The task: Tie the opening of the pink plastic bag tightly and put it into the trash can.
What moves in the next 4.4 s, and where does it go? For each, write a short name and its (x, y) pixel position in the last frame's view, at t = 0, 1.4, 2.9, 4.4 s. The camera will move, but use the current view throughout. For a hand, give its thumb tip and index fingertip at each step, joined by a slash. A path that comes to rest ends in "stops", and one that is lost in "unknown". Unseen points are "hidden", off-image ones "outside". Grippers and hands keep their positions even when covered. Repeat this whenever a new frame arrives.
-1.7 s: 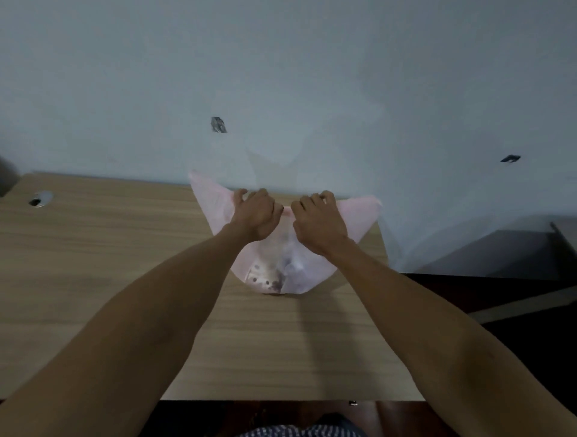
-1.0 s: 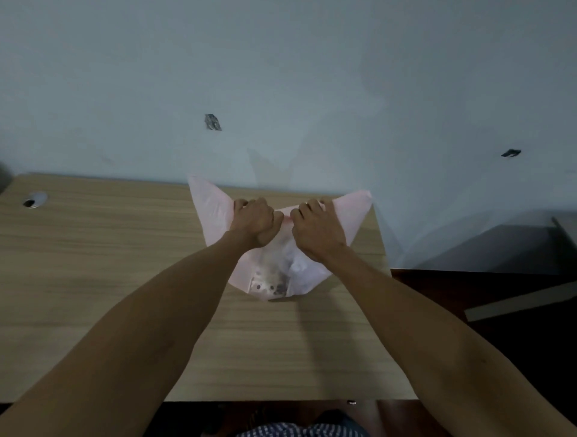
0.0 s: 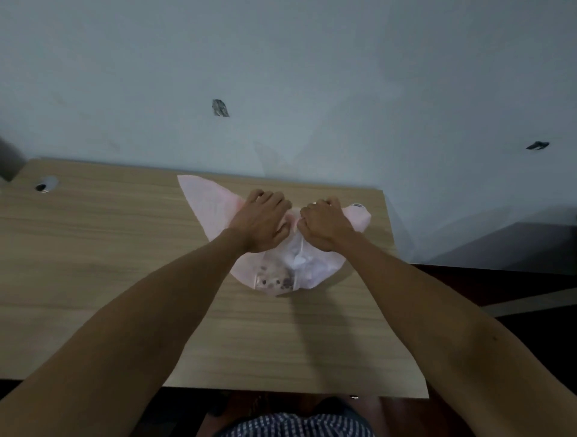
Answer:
pink plastic bag of trash: (284, 250) (281, 243) (304, 239) (306, 258)
left hand: (287, 223)/(279, 215) (246, 195)/(193, 165) (294, 186)/(286, 197) (311, 191)/(317, 190)
right hand: (298, 216)/(309, 225) (289, 219)/(310, 199) (325, 181)/(332, 189) (305, 199)/(315, 192)

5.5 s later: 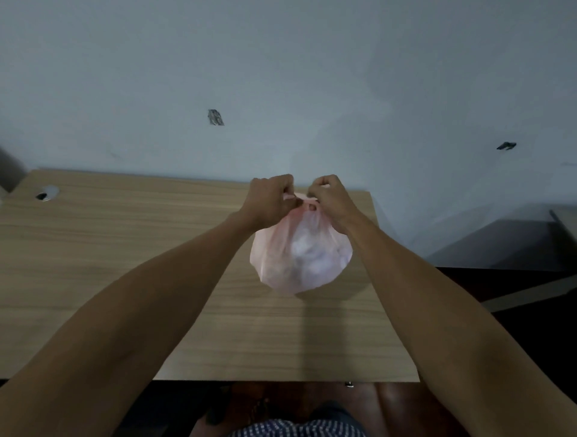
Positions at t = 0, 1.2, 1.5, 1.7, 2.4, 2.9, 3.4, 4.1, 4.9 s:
pink plastic bag of trash: (300, 248) (275, 238) (277, 249) (284, 244) (293, 254) (290, 255) (288, 254) (293, 253) (280, 256)
left hand: (300, 200)/(286, 198) (258, 210)/(231, 220) (265, 210)/(249, 225) (280, 197)/(273, 213) (292, 211)/(293, 213) (296, 219)/(298, 218) (293, 213)/(284, 214) (291, 221)/(284, 225) (274, 216)/(277, 227)
right hand: (307, 195)/(314, 188) (320, 217)/(326, 229) (318, 220)/(320, 231) (308, 201)/(303, 208) (308, 211)/(306, 213) (298, 224)/(296, 218) (297, 216)/(299, 217) (300, 216)/(298, 217) (300, 219)/(301, 229)

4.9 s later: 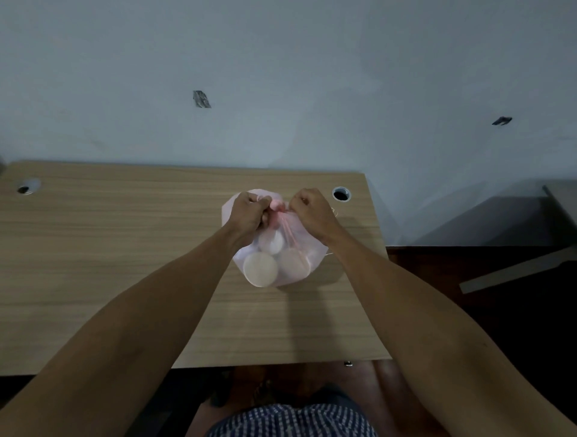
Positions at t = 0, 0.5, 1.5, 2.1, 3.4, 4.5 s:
pink plastic bag of trash: (275, 241) (273, 245) (268, 240) (259, 236) outside hidden
left hand: (267, 201)/(270, 212) (270, 208)/(274, 214) (251, 210)/(236, 211) (241, 213)/(237, 209) unknown
right hand: (293, 203)/(295, 213) (276, 213)/(286, 213) (292, 221)/(300, 223) (285, 219)/(301, 217) outside unknown

